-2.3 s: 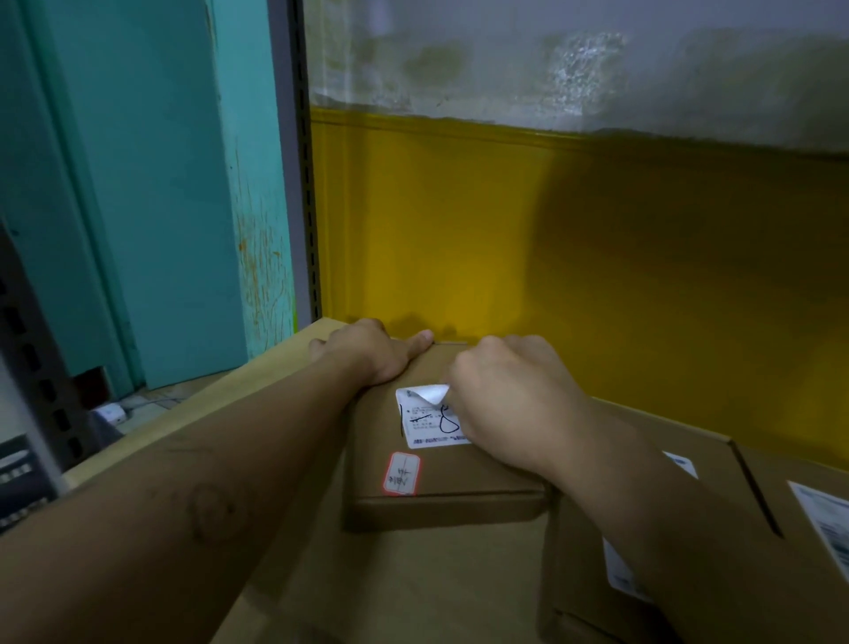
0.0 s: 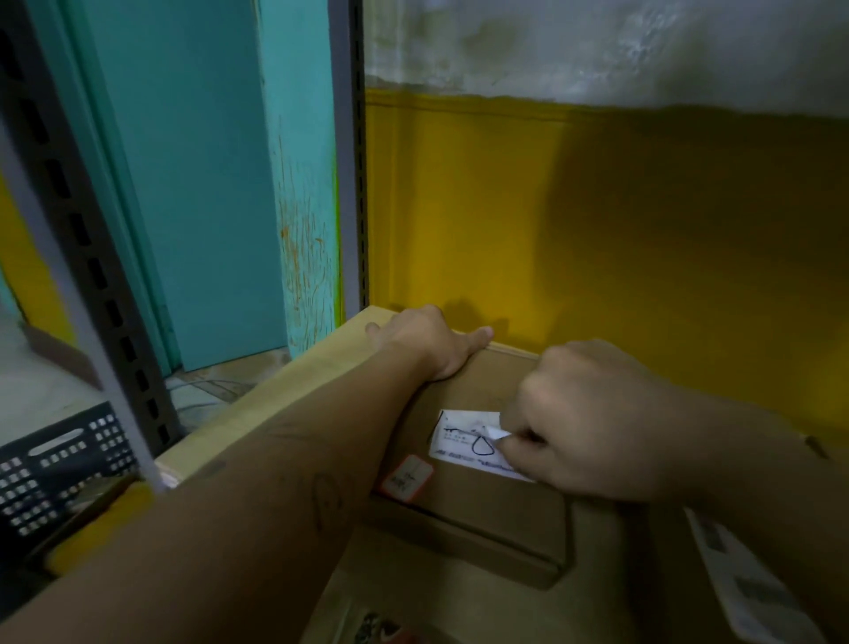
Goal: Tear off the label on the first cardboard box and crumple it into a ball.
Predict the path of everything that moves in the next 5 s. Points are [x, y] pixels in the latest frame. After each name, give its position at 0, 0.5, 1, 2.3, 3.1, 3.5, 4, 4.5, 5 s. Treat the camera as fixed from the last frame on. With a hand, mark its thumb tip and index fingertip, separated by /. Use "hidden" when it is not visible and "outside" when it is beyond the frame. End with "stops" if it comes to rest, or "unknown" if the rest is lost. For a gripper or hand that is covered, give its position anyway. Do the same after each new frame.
flat cardboard box with small red-bordered sticker: [475, 458] [484, 444] [477, 457] [455, 465] [456, 461] [459, 464] [464, 469] [466, 468] [486, 480]
white shipping label with handwritten mark: [478, 442] [487, 443] [486, 448] [473, 472] [479, 475] [482, 479] [484, 497] [491, 516] [507, 549]
left hand: [491, 320]/[438, 339] [476, 316]/[432, 343] [443, 320]/[431, 325] [537, 372]/[474, 378] [532, 369]/[473, 362] [539, 375]/[476, 368] [542, 376]/[477, 369] [542, 374]/[479, 371] [528, 373]/[485, 372]
right hand: [484, 438]/[548, 437] [525, 457]/[517, 462] [490, 443]/[517, 445] [517, 471]/[508, 428] [528, 496]/[517, 484] [524, 528]/[516, 505] [541, 574]/[523, 538] [567, 609]/[534, 563] [521, 514]/[527, 434]

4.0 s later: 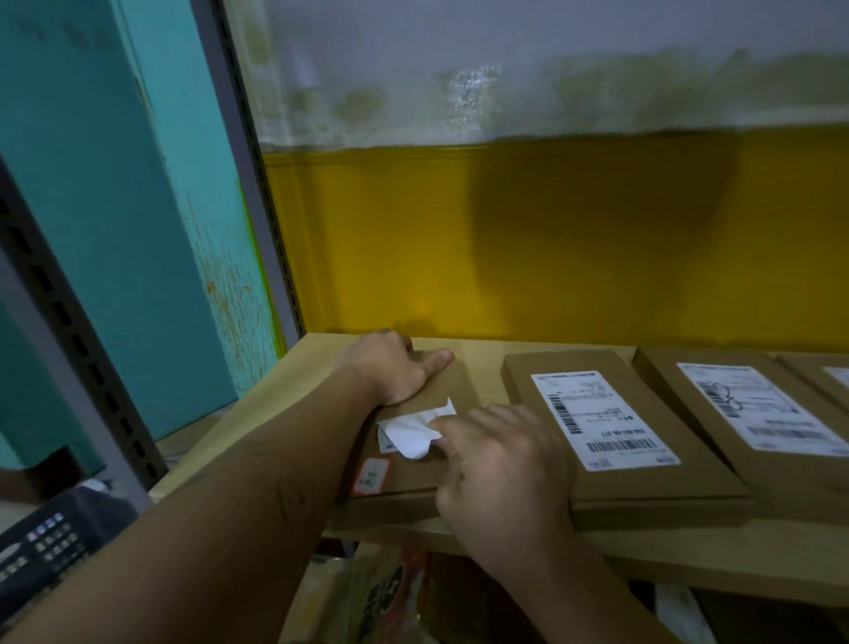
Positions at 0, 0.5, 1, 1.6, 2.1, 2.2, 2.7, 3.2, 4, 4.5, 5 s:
flat cardboard box with small red-bordered sticker: [411, 438] [413, 437] [430, 441] [434, 457] [431, 443] [437, 441] [446, 420] [439, 420] [445, 415] [449, 405] [452, 408]
white shipping label with handwritten mark: [414, 432] [421, 442] [419, 438] [411, 419] [425, 420] [426, 419] [436, 406] [441, 398] [441, 394] [434, 414] [433, 417]
left hand: [450, 349]/[406, 360] [450, 348]/[408, 361] [440, 351]/[411, 360] [428, 350]/[420, 358] [402, 328]/[395, 325] [400, 331]/[395, 326] [471, 458]/[399, 367] [406, 373]/[402, 366] [430, 352]/[414, 344] [419, 352]/[413, 362] [420, 352]/[406, 351]
right hand: [459, 466]/[442, 448] [477, 480]/[453, 461] [414, 406]/[424, 374] [394, 404]/[395, 414] [404, 412]/[418, 421] [410, 416]/[421, 418] [432, 393]/[413, 393] [432, 372]/[439, 389] [427, 360]/[441, 380] [436, 441]/[417, 413] [447, 444]/[427, 413]

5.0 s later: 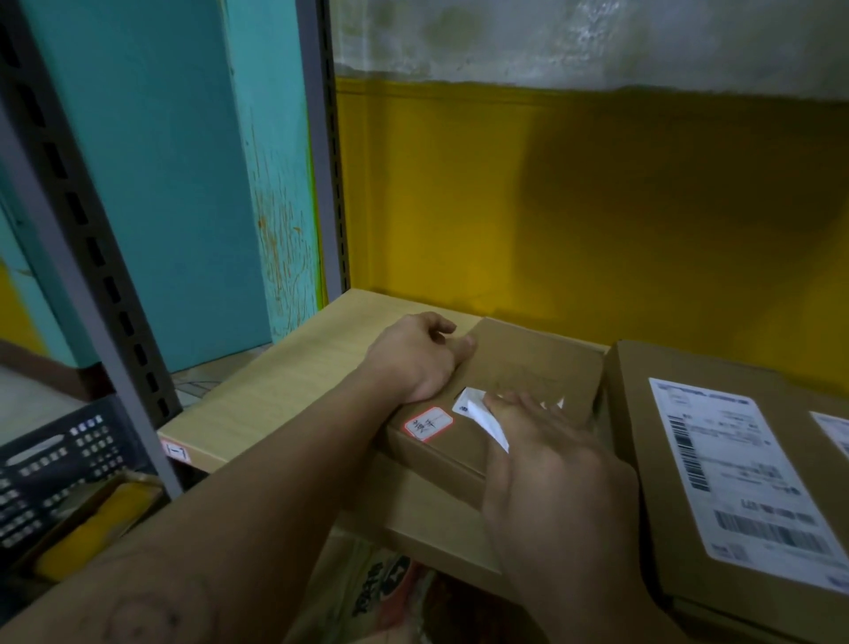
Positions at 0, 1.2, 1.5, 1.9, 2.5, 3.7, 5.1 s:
flat cardboard box with small red-bordered sticker: [501, 405] [506, 415] [494, 427] [508, 431] [502, 436] [490, 426] [483, 410]
white shipping label with handwritten mark: [483, 414] [500, 433] [512, 414] [535, 416] [510, 410] [509, 401] [530, 372]
left hand: [476, 333]/[458, 329] [465, 327]/[455, 347] [466, 328]/[454, 355] stops
right hand: [500, 455]/[480, 410] [497, 477]/[471, 446] [521, 370]/[502, 364] [590, 294]/[546, 283] [481, 380]/[472, 387] [497, 364]/[489, 374] [524, 327]/[529, 351]

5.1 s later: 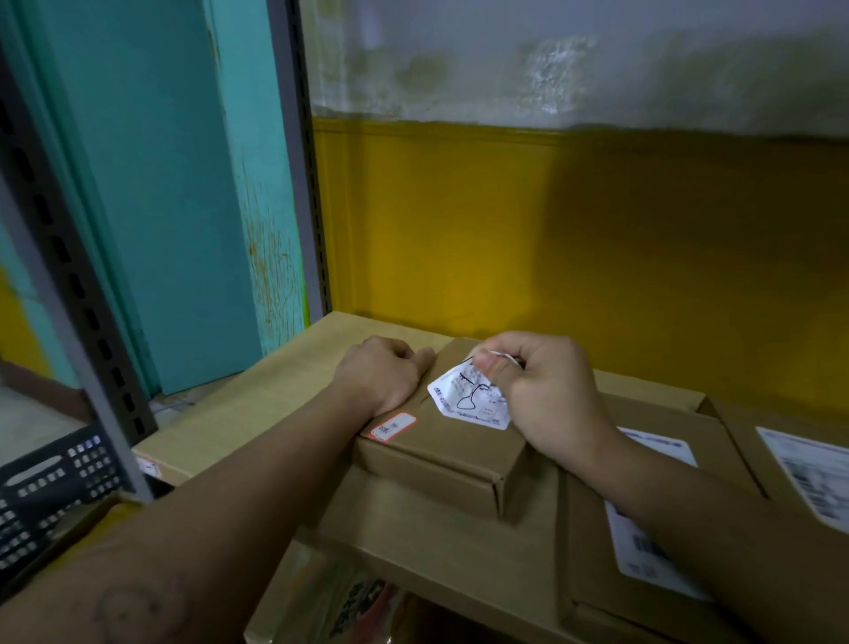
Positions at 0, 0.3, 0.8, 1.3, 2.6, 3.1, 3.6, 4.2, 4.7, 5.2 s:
flat cardboard box with small red-bordered sticker: [448, 428] [448, 425] [451, 422] [451, 420] [425, 363] [431, 385] [445, 380] [446, 389] [448, 398] [438, 399]
white shipping label with handwritten mark: [472, 390] [474, 390] [486, 387] [496, 386] [420, 368] [423, 362] [433, 360] [438, 352] [445, 359] [435, 355]
left hand: [431, 342]/[419, 374] [430, 344]/[417, 374] [427, 343]/[415, 368] [430, 344]/[415, 365] [408, 429]/[406, 358] [411, 370]/[389, 371] [393, 356]/[385, 360] [394, 353]/[393, 359] stops
right hand: [473, 348]/[471, 371] [476, 347]/[470, 358] [483, 343]/[472, 353] [491, 340]/[479, 353] [438, 373]/[411, 350] [447, 392]/[463, 333] [479, 360]/[498, 385] [471, 339]/[468, 367] [450, 384]/[471, 331] [443, 388]/[463, 326]

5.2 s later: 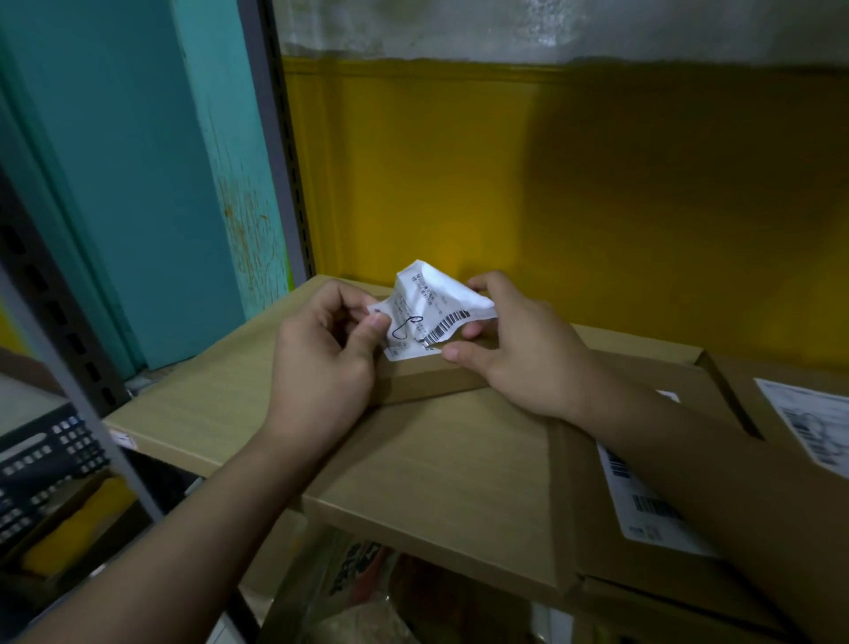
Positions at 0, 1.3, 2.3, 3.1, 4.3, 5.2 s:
flat cardboard box with small red-bordered sticker: [431, 359] [404, 315] [435, 334] [468, 338] [432, 348] [424, 360]
white shipping label with handwritten mark: [427, 311] [477, 285] [469, 300] [553, 270] [484, 281] [472, 282]
left hand: [382, 313]/[383, 320] [413, 340]/[439, 281] [477, 391]/[462, 341] [479, 392]/[478, 323] [451, 381]/[449, 334] [422, 323]/[424, 330]
right hand: [437, 347]/[456, 282] [435, 319]/[456, 336] [463, 335]/[493, 355] [549, 273]/[548, 293] [471, 297]/[500, 335] [466, 300]/[483, 323]

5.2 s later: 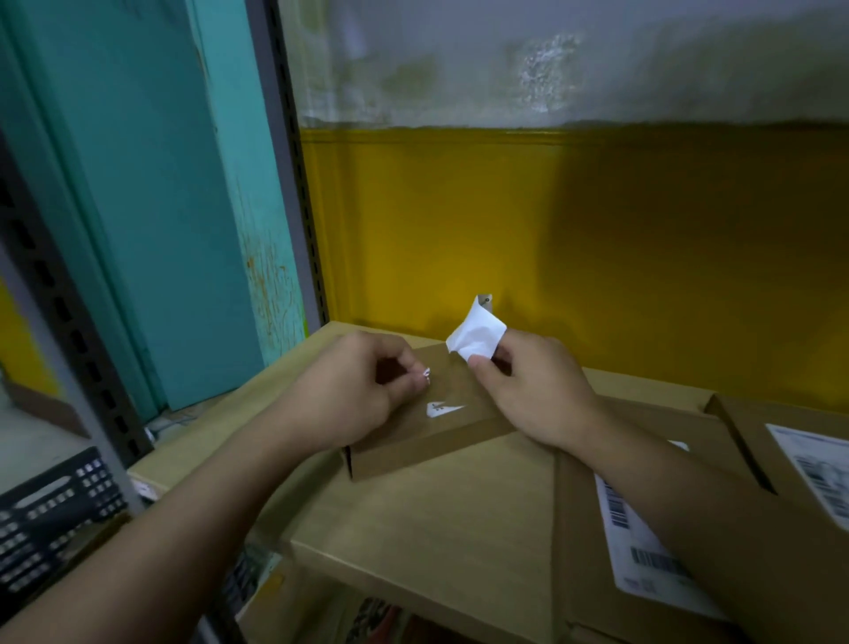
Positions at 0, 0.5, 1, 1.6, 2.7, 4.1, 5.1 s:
white shipping label with handwritten mark: [476, 332] [456, 317] [430, 324] [407, 280] [739, 527] outside outside
left hand: [428, 374]/[430, 380] [474, 326]/[470, 345] [407, 304]/[422, 324] [343, 266]/[382, 281] outside outside outside/[808, 539]
right hand: [471, 350]/[489, 371] [447, 362]/[447, 292] [467, 304]/[463, 307] [440, 426]/[467, 409] [713, 596]/[717, 523] outside outside

